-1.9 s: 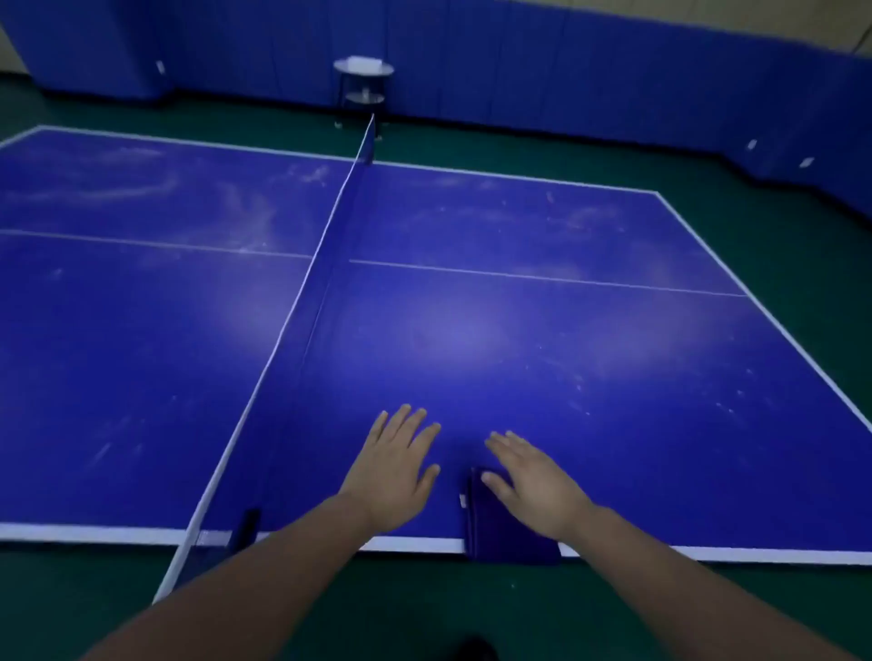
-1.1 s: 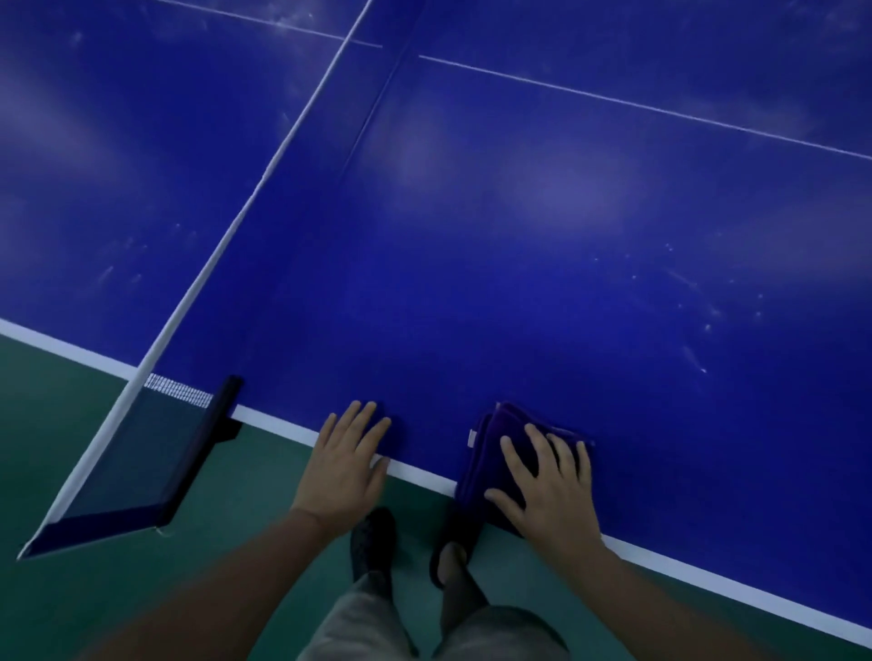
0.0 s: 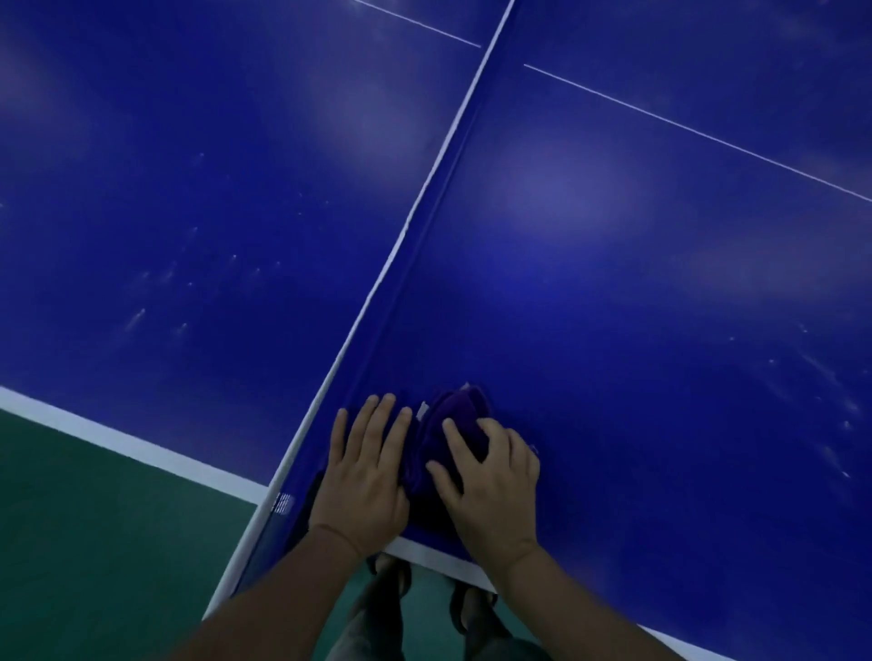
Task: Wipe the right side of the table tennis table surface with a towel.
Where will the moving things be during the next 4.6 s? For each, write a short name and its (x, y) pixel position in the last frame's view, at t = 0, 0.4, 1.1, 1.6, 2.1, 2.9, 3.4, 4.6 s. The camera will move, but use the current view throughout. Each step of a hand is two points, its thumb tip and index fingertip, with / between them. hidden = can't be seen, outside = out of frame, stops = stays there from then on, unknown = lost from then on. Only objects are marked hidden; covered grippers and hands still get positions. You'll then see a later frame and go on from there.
dark purple towel: (466, 452) (468, 352) (430, 375) (450, 339) (487, 245) (528, 158) (510, 152) (542, 97)
left hand: (392, 479)/(397, 408) (411, 462)/(397, 410) (401, 517)/(360, 461) (422, 495)/(383, 434) (459, 411)/(429, 362) (498, 298)/(495, 252) (493, 309)/(489, 265) (528, 205)/(513, 168)
right hand: (440, 457)/(457, 425) (441, 368)/(446, 332) (407, 403)/(406, 360) (426, 360)/(429, 321) (468, 261)/(466, 231) (502, 172)/(502, 149) (484, 167)/(484, 147) (516, 99)/(525, 84)

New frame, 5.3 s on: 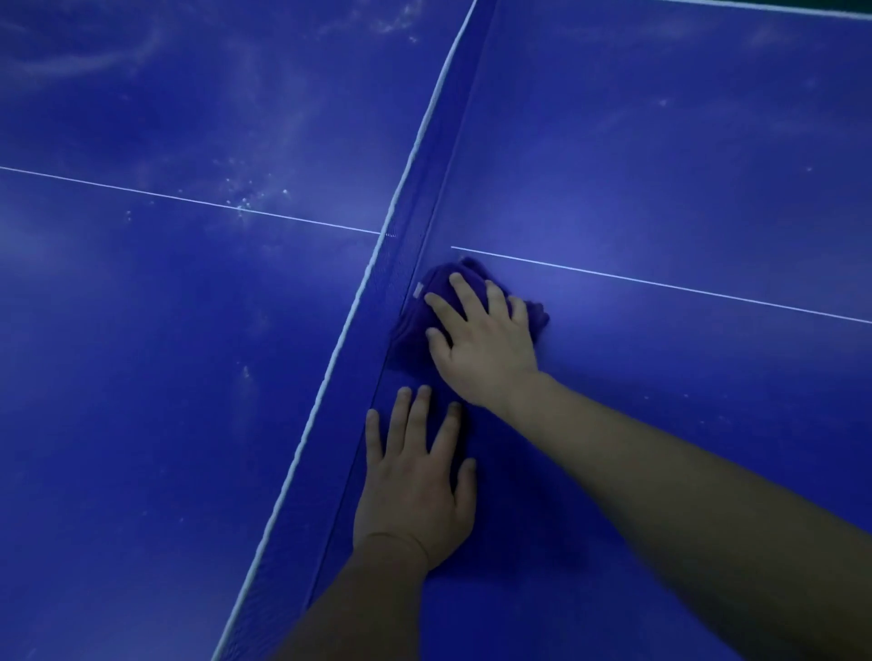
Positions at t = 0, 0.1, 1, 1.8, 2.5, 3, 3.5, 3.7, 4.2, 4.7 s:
dark purple towel: (463, 316) (466, 303) (581, 342) (625, 334) (593, 378) (581, 559) (578, 622) (612, 493) (574, 422) (490, 376)
left hand: (469, 456)/(452, 399) (470, 456)/(454, 396) (469, 456)/(450, 399) (469, 457)/(449, 397) (469, 456)/(448, 399) (465, 462)/(447, 401) (467, 488)/(452, 425) (474, 602)/(447, 518) (469, 600)/(439, 516) (462, 597)/(434, 515)
right hand: (435, 327)/(437, 293) (437, 309)/(442, 278) (537, 342)/(540, 314) (567, 325)/(592, 293) (532, 400)/(540, 348) (513, 607)/(509, 521) outside/(502, 587) (552, 501)/(558, 438) (512, 424)/(526, 375) (435, 384)/(445, 344)

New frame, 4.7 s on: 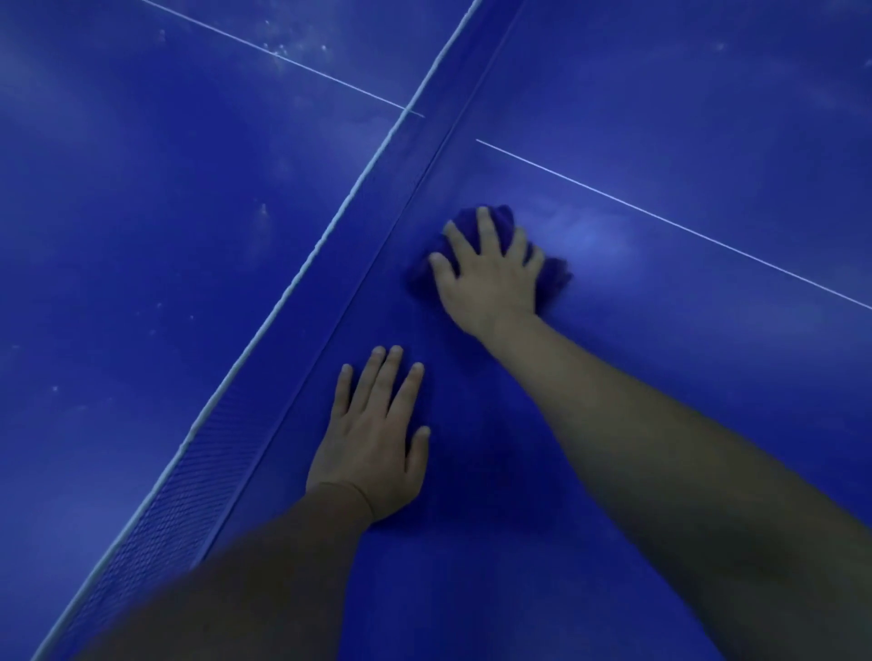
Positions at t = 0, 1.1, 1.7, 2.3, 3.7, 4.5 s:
dark purple towel: (488, 262) (531, 484) (513, 567) (507, 645) outside outside
left hand: (424, 423)/(413, 362) (434, 435)/(441, 385) (389, 516)/(393, 455) (397, 530)/(410, 461) outside/(386, 597) outside/(394, 604)
right hand: (438, 254)/(454, 227) (485, 512)/(478, 456) (468, 581)/(462, 520) (455, 646)/(456, 578) outside outside

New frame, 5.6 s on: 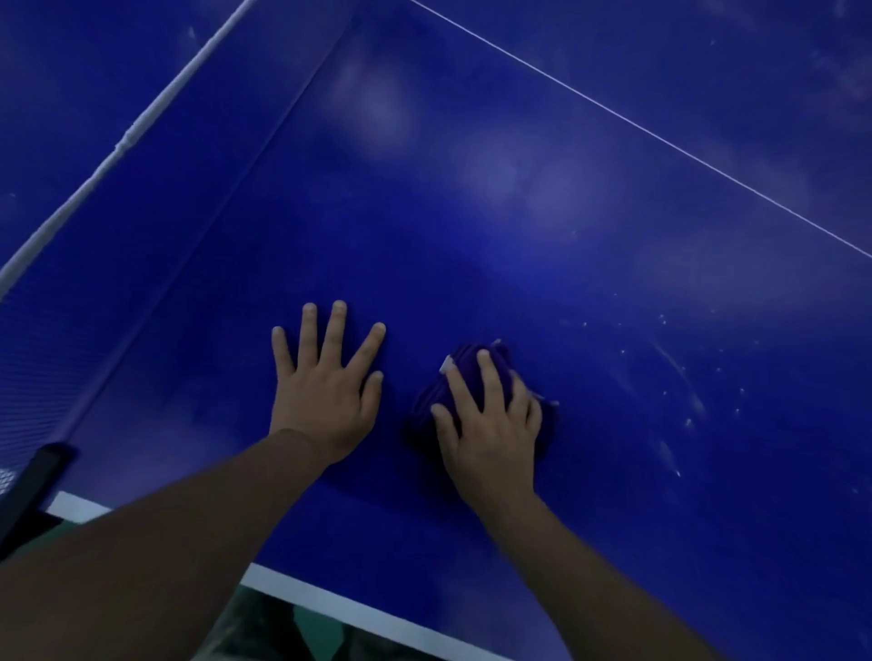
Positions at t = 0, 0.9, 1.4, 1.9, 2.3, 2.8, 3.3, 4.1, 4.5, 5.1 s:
dark purple towel: (482, 403) (513, 344) (522, 292) (532, 265) (541, 268) (545, 239) (553, 209) (600, 167) (603, 165) (629, 187)
left hand: (377, 370)/(372, 322) (428, 304)/(429, 260) (449, 259)/(455, 221) (461, 233)/(466, 202) (476, 218)/(482, 186) (488, 201)/(491, 172) (489, 200)/(490, 171) (488, 202)/(490, 174) (493, 197)/(496, 168) (547, 185)/(539, 155)
right hand: (441, 403)/(455, 366) (471, 340)/(482, 314) (489, 280)/(494, 262) (500, 246)/(511, 232) (507, 247)/(518, 236) (515, 220)/(527, 209) (530, 186)/(539, 180) (587, 133)/(597, 136) (588, 129)/(597, 133) (617, 154)/(627, 158)

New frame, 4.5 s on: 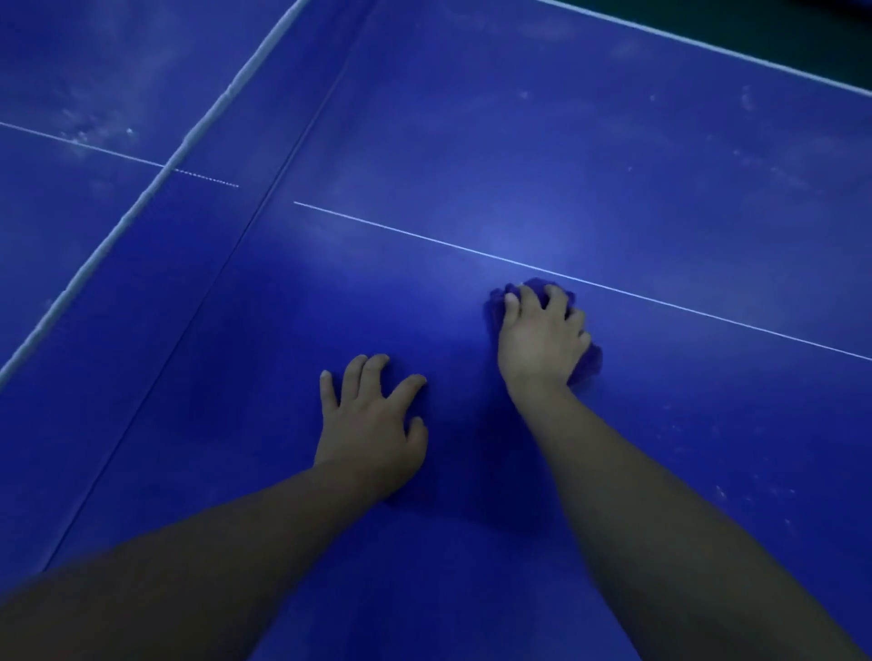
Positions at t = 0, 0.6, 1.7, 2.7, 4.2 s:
dark purple towel: (542, 331) (577, 350) (644, 341) (641, 394) (627, 470)
left hand: (416, 415)/(417, 371) (480, 382)/(466, 340) (489, 383)/(465, 343) (503, 394)/(488, 352) (518, 515)/(502, 449)
right hand: (514, 301)/(527, 296) (554, 320)/(567, 315) (621, 309)/(628, 302) (608, 366)/(606, 354) (587, 468)/(571, 446)

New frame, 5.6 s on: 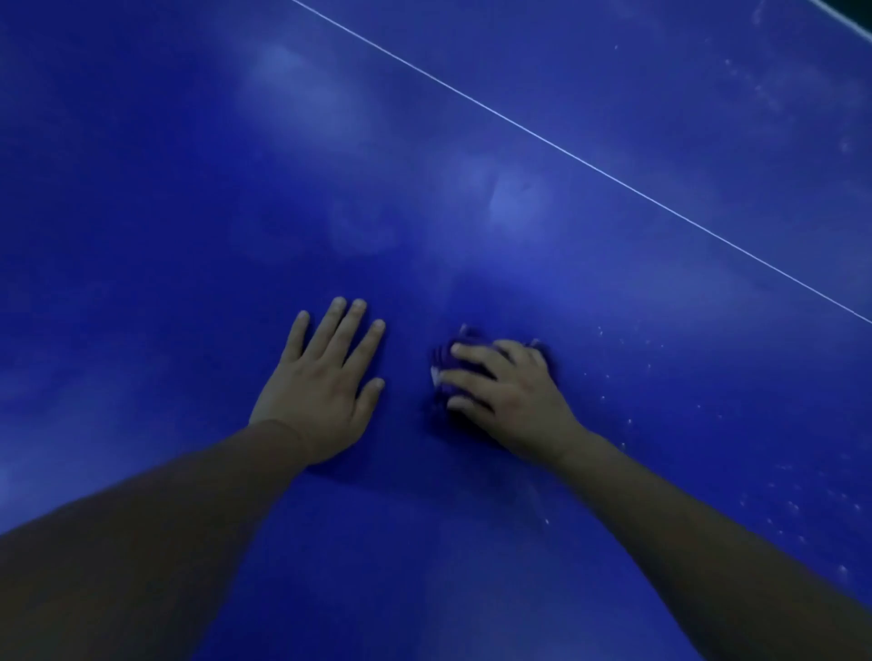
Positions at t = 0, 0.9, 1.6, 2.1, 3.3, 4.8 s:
dark purple towel: (488, 384) (463, 411) (485, 402) (460, 414) (428, 523) (411, 577)
left hand: (379, 374)/(372, 317) (379, 382)/(376, 319) (383, 388)/(389, 329) (339, 466)/(339, 400) (335, 496)/(337, 415) (302, 580)/(312, 494)
right hand: (451, 392)/(447, 371) (427, 427)/(422, 401) (444, 399)/(439, 376) (417, 412)/(419, 390) (389, 536)/(391, 502) (366, 578)/(373, 537)

